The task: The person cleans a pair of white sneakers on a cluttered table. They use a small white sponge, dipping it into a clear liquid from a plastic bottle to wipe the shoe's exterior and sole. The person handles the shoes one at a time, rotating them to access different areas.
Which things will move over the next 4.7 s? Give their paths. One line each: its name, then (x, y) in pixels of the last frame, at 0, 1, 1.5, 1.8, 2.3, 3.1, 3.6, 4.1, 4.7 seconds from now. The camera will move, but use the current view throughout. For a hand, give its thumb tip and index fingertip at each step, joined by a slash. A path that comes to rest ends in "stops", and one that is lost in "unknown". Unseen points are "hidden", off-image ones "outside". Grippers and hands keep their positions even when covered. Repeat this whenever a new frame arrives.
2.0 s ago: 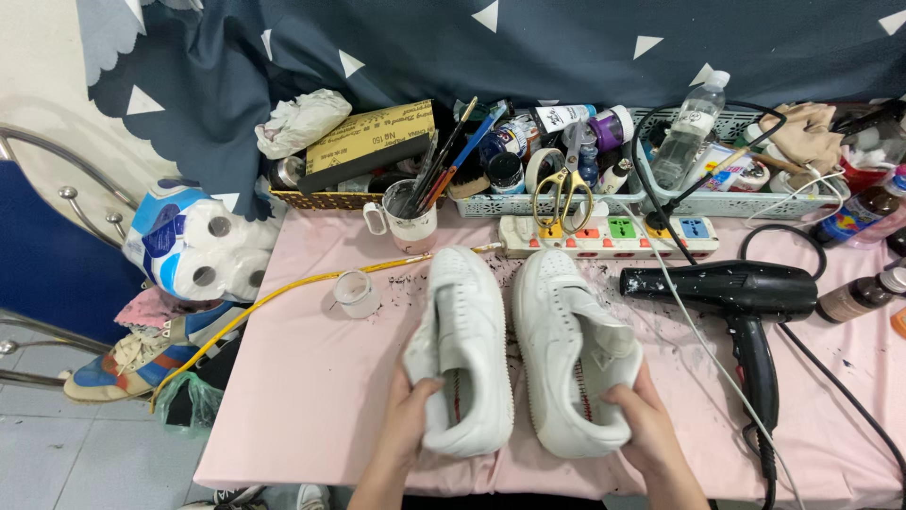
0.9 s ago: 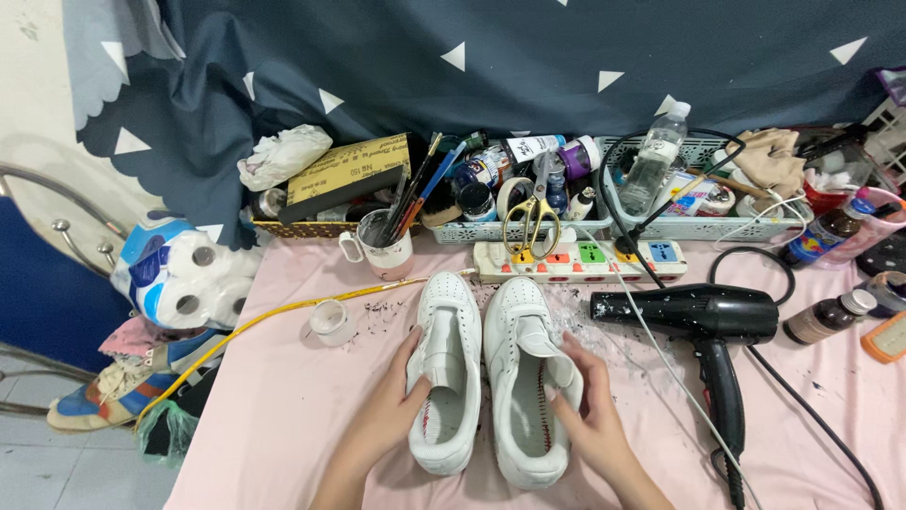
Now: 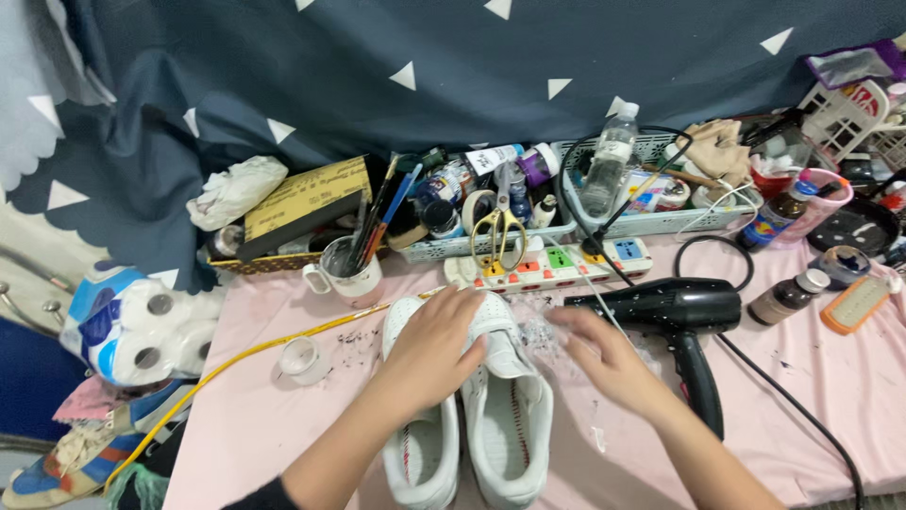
white sneaker: (418, 418) (418, 418) (418, 418) (418, 418) (418, 418) (415, 398) (402, 390) stops
clear plastic bottle with white cap: (610, 159) (600, 159) (623, 98) (598, 252) (623, 340) (559, 291) stops
left hand: (483, 342)/(476, 294) (546, 257)/(549, 248) (553, 239)/(544, 195) (596, 325)/(561, 235) (517, 407)/(488, 362) (474, 415)/(449, 385) (432, 400)/(424, 384) (503, 412)/(490, 353) (498, 386)/(499, 349)
right hand: (563, 341)/(550, 316) (579, 177)/(625, 162) (597, 149)/(641, 107) (586, 320)/(610, 264) (601, 381)/(630, 334) (541, 329)/(572, 293) (546, 343)/(569, 299) (531, 407)/(527, 357) (670, 227)/(689, 202)

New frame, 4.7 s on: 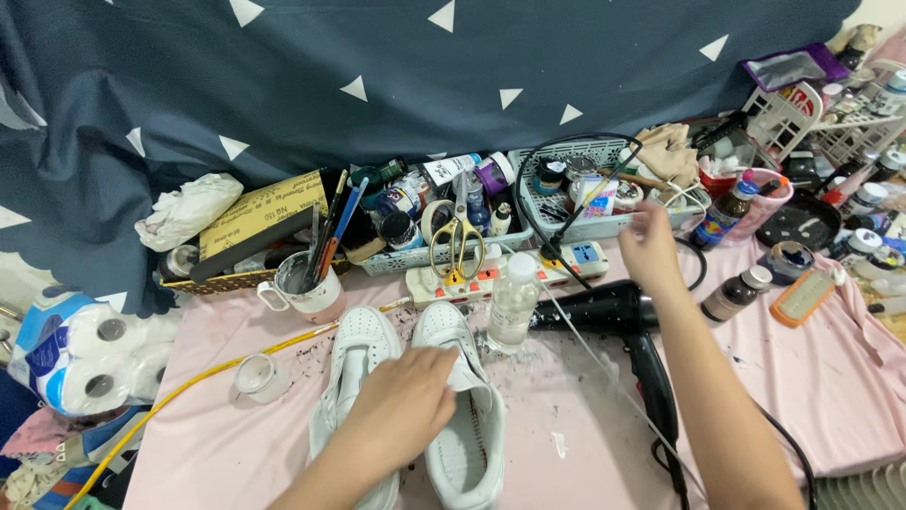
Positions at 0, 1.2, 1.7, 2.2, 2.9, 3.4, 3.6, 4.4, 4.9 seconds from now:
white rectangular sponge: hidden (554, 371) (494, 385) (488, 378) (455, 368) (469, 361) (470, 363) (458, 384) (467, 413)
printed plastic sponge wrapper: (595, 197) (550, 370) (487, 383) (479, 376) (450, 364) (468, 357) (468, 360) (455, 381) (465, 414)
left hand: (449, 394)/(450, 355) (527, 418)/(508, 346) (433, 361)/(452, 370) (423, 356)/(445, 355) (457, 375)/(468, 359) (477, 386)/(480, 369) (478, 385)/(480, 366) (452, 383)/(462, 366) (462, 431)/(477, 404)
right hand: (623, 226)/(639, 201) (535, 404)/(575, 330) (522, 419)/(528, 374) (519, 403)/(524, 370) (467, 440)/(489, 393) (480, 423)/(504, 392) (475, 420)/(502, 381) (481, 430)/(484, 421) (506, 433)/(502, 419)

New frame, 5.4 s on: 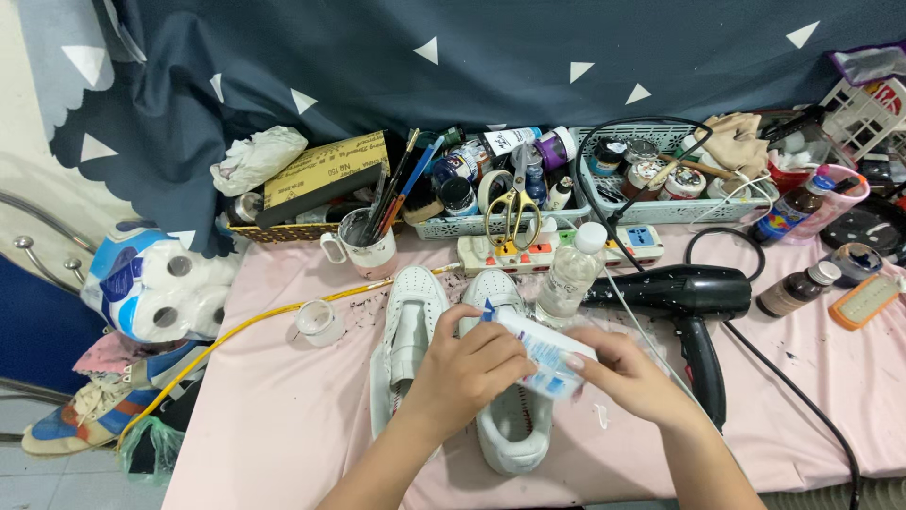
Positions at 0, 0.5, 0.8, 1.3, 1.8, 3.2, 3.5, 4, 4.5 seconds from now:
white rectangular sponge: (542, 354) (531, 320) (535, 332) (516, 320) (515, 328) (496, 303) (504, 303) (529, 288) (494, 303)
printed plastic sponge wrapper: (539, 353) (528, 317) (533, 332) (516, 316) (512, 324) (495, 304) (503, 303) (528, 288) (493, 304)
left hand: (517, 369)/(526, 369) (543, 353)/(514, 354) (523, 337)/(511, 344) (511, 327)/(522, 341) (511, 344)/(505, 344) (482, 314)/(493, 298) (490, 309)/(487, 291) (515, 365)/(487, 337) (481, 381)/(450, 334)
right hand: (572, 355)/(553, 344) (566, 356)/(548, 342) (578, 349)/(540, 341) (531, 378)/(537, 323) (544, 376)/(545, 331) (514, 364)/(506, 375) (523, 355)/(518, 371) (539, 346)/(524, 365) (506, 361)/(494, 382)

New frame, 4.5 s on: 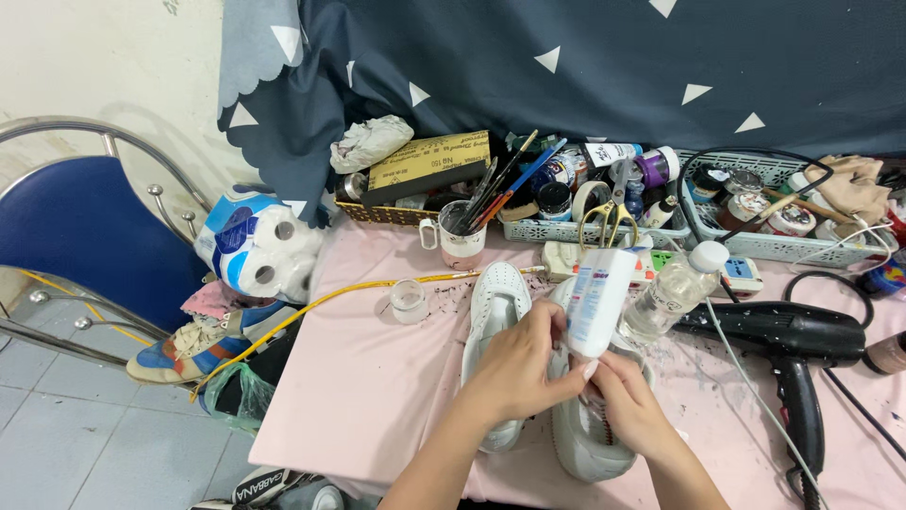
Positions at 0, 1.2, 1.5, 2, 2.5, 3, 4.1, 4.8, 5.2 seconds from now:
white rectangular sponge: (599, 302) (598, 303) (613, 302) (616, 307) (594, 325) (612, 319) (625, 381) (620, 332) (602, 356)
printed plastic sponge wrapper: (597, 302) (599, 299) (613, 302) (618, 301) (593, 321) (611, 313) (624, 384) (620, 332) (604, 361)
left hand: (585, 371)/(555, 322) (596, 351)/(577, 294) (587, 342)/(589, 320) (601, 344)/(592, 338) (575, 372)/(554, 365) (599, 344)/(572, 354) (601, 376)/(564, 365) (608, 339)/(575, 350) (584, 363)/(551, 358)
right hand: (595, 361)/(580, 380) (598, 368)/(610, 361) (610, 366)/(616, 371) (597, 376)/(626, 311) (612, 382)/(599, 341) (610, 367)/(629, 329) (641, 400)/(641, 405) (617, 370)/(629, 344) (609, 390)/(628, 380)

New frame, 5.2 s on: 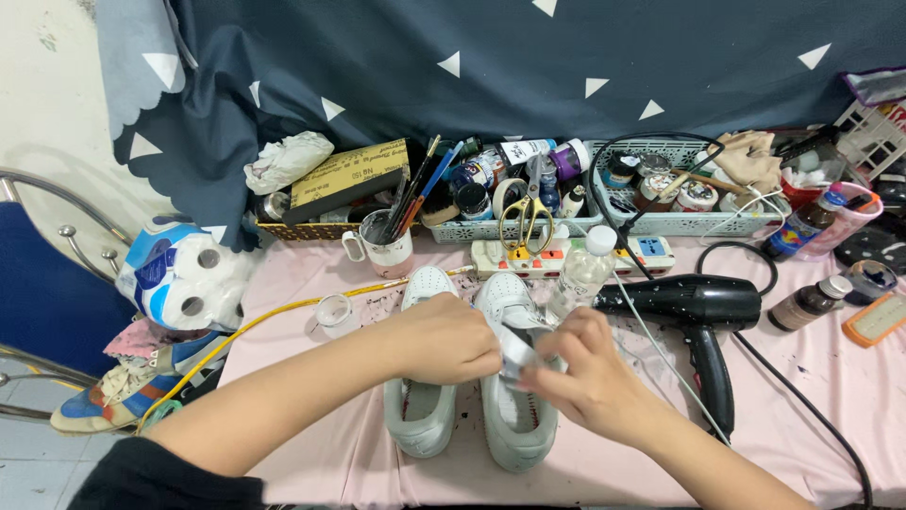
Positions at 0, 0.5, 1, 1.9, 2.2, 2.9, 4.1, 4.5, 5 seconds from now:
white rectangular sponge: (512, 350) (525, 363) (540, 362) (518, 347) (527, 329) (515, 343) (521, 348) (595, 337) (650, 342)
printed plastic sponge wrapper: (514, 354) (526, 369) (540, 368) (515, 351) (529, 335) (515, 348) (521, 351) (468, 312) (530, 198)
left hand: (496, 359)/(469, 359) (504, 370)/(475, 365) (514, 368)/(484, 360) (511, 334)/(494, 342) (528, 359)/(517, 343) (498, 380)/(518, 326) (502, 379)/(533, 322) (456, 331)/(471, 272) (510, 217)/(509, 176)
right hand: (521, 381)/(533, 370) (536, 416)/(558, 400) (549, 416)/(578, 401) (559, 380)/(574, 372) (555, 358)/(561, 345) (554, 366)/(550, 338) (535, 368)/(533, 345) (633, 359)/(629, 331) (689, 368)/(669, 347)

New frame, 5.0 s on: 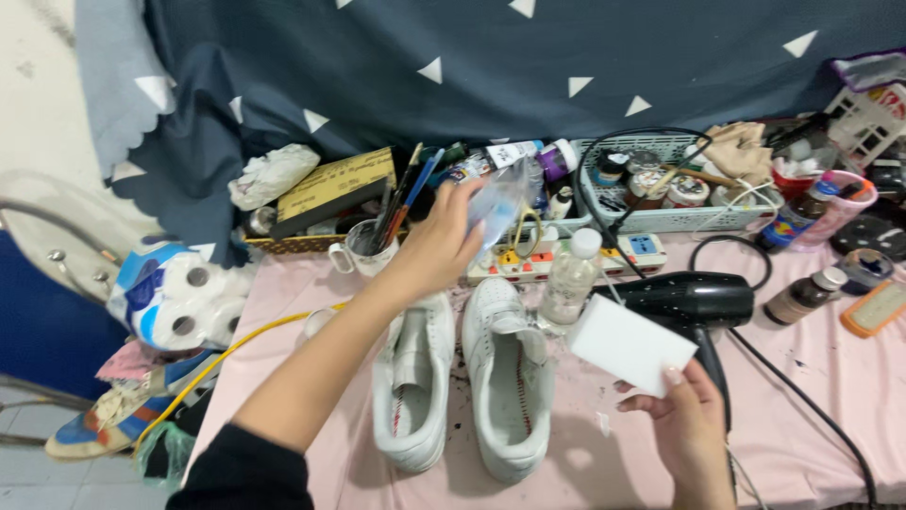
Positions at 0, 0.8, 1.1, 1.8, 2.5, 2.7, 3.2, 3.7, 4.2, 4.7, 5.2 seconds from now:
clear plastic bottle with white cap: (569, 279) (569, 279) (569, 279) (597, 283) (665, 398) (657, 387) stops
white rectangular sponge: (631, 346) (610, 352) (593, 329) (538, 338) (551, 352) (453, 326) (403, 330) (428, 321) (510, 298) (562, 323) (558, 333)
printed plastic sponge wrapper: (500, 207) (626, 182) stops
gold-handled scissors: (525, 229) (525, 229) (525, 229) (525, 229) (525, 229) (525, 229) (510, 210) (534, 334) (591, 440) (595, 430) (595, 423)
left hand: (482, 226)/(478, 185) (621, 159)/(608, 163) (605, 251)/(606, 225) (515, 335)/(505, 295) (531, 362)/(520, 323) (439, 339)/(422, 308) (384, 336)/(372, 317) (400, 329)/(386, 319) (470, 296)/(470, 288) (530, 310)/(525, 297) (532, 319)/(536, 304)
right hand: (671, 371)/(651, 349) (639, 378)/(625, 360) (620, 368)/(620, 345) (589, 262)/(614, 251) (685, 356)/(733, 326) (672, 318)/(704, 312) (497, 243)/(525, 241) (542, 398)/(537, 364) (599, 470)/(561, 452) (597, 449)/(563, 443) (589, 439)/(573, 455)

